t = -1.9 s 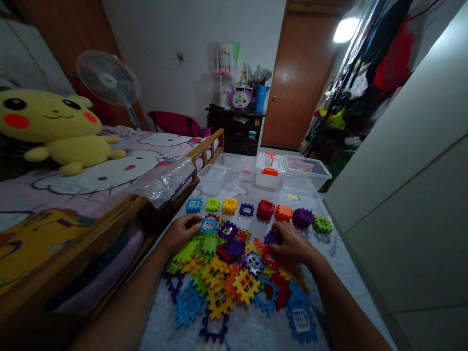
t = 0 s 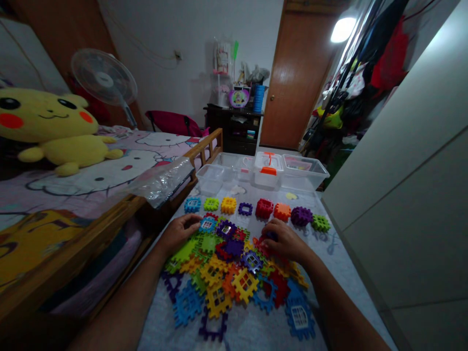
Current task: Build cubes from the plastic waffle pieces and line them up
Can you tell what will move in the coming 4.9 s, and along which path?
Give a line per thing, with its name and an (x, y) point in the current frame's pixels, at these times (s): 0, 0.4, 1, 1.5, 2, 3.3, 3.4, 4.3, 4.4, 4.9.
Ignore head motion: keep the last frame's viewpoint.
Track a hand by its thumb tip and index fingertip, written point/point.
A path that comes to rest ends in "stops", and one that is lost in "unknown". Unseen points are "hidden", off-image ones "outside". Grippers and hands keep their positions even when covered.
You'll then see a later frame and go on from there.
solid purple waffle piece: (234, 248) (234, 248) (234, 248) (234, 248) (234, 248) (270, 232) stops
right hand: (269, 240)/(264, 238) (285, 251)/(277, 247) (281, 253)/(278, 251) (279, 246)/(277, 245) (274, 250)/(268, 255) (280, 225)/(275, 225) (280, 227)/(275, 227) (272, 242)/(271, 227) (272, 242)/(272, 227) (268, 239)/(271, 229)

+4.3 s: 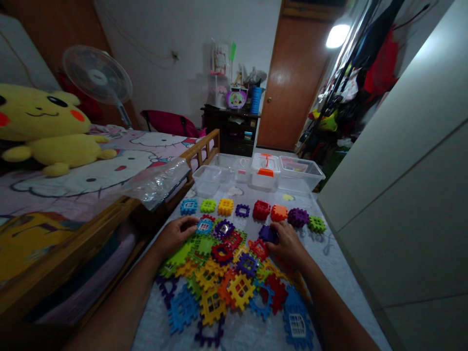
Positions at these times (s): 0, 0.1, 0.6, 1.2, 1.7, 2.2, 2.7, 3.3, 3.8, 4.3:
solid purple waffle piece: (267, 234) (267, 234) (267, 233) (243, 208) stops
purple window waffle piece: (224, 230) (224, 230) (224, 230) (224, 230) (224, 230) (224, 230) (221, 229) (236, 225) (274, 239) (272, 238)
right hand: (269, 243)/(268, 229) (269, 243)/(269, 229) (265, 241)/(269, 230) (246, 218)/(248, 205) (242, 217)/(243, 205) (243, 216)/(243, 205) (221, 238)/(225, 226) (235, 223)/(233, 227) (274, 237)/(273, 234) (270, 241)/(269, 231)

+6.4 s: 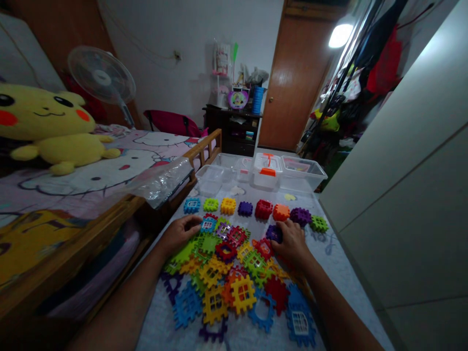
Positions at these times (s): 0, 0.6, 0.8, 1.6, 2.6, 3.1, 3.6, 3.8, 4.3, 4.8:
purple window waffle piece: (274, 233) (265, 217) (247, 208) stops
red window waffle piece: (263, 249) (263, 249) (263, 249) (263, 249) (266, 247) (270, 240) stops
right hand: (273, 240)/(275, 224) (264, 227)/(264, 213) (249, 215)/(250, 203) (245, 212)/(247, 201) (271, 256)/(262, 243) (272, 246)/(269, 232) (285, 250)/(283, 252) (276, 270)/(277, 271) (260, 272)/(257, 262) (284, 303)/(271, 290)

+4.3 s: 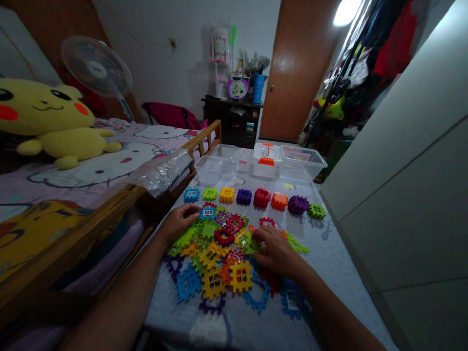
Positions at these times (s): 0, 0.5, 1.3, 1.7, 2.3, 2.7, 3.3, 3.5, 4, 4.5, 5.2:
solid red waffle piece: (273, 282) (269, 275) (276, 271) (275, 239) (274, 250) (274, 227) (268, 225) (268, 224) (268, 225) (266, 190) (262, 193)
right hand: (257, 255)/(255, 246) (279, 282)/(267, 271) (281, 260)/(277, 258) (284, 239)/(283, 242) (274, 262)/(270, 246) (273, 236)/(269, 221) (271, 234)/(264, 218) (270, 233)/(263, 219) (271, 234)/(266, 222) (266, 197)/(266, 187) (247, 213)/(241, 202)

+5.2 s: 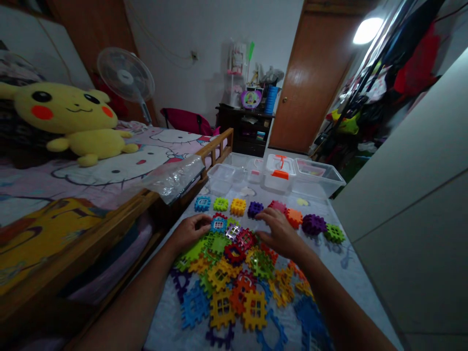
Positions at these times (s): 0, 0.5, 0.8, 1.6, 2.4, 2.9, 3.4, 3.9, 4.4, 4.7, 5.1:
red window waffle piece: (245, 240) (244, 239) (262, 243) (283, 242) (284, 243) hidden hidden hidden hidden hidden hidden
red round-hole waffle piece: (235, 254) (235, 254) (235, 254) (235, 254) (239, 255) (284, 240) (283, 240) (282, 240) (292, 226) (280, 206) (278, 207)
right hand: (260, 230)/(255, 217) (251, 239)/(247, 236) (264, 239)/(265, 241) (287, 251)/(282, 244) (248, 260)/(242, 261) (289, 237)/(288, 236) (282, 248)/(283, 231) (284, 248)/(281, 231) (291, 234)/(289, 218) (281, 210)/(280, 195) (279, 213)/(276, 197)

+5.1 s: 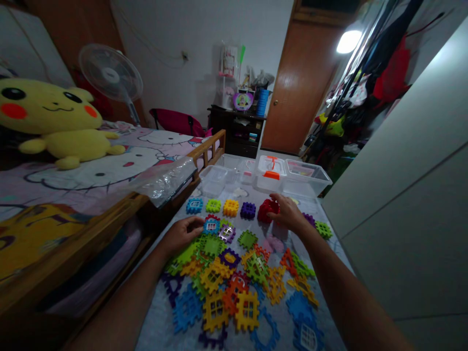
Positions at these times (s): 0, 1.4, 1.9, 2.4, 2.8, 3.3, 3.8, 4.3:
solid green waffle piece: (247, 240) (271, 238) (271, 240) (273, 238) (273, 238) (273, 238) (273, 238) hidden
green window waffle piece: (257, 268) (257, 268) (257, 268) (255, 267) (257, 254) (265, 262) (270, 256) (275, 239)
right hand: (271, 213)/(268, 197) (280, 238)/(274, 234) (275, 247)/(272, 239) (264, 283)/(252, 259) (266, 256)/(262, 258) (272, 250)/(266, 248) (272, 266)/(270, 250) (272, 249)/(276, 235)

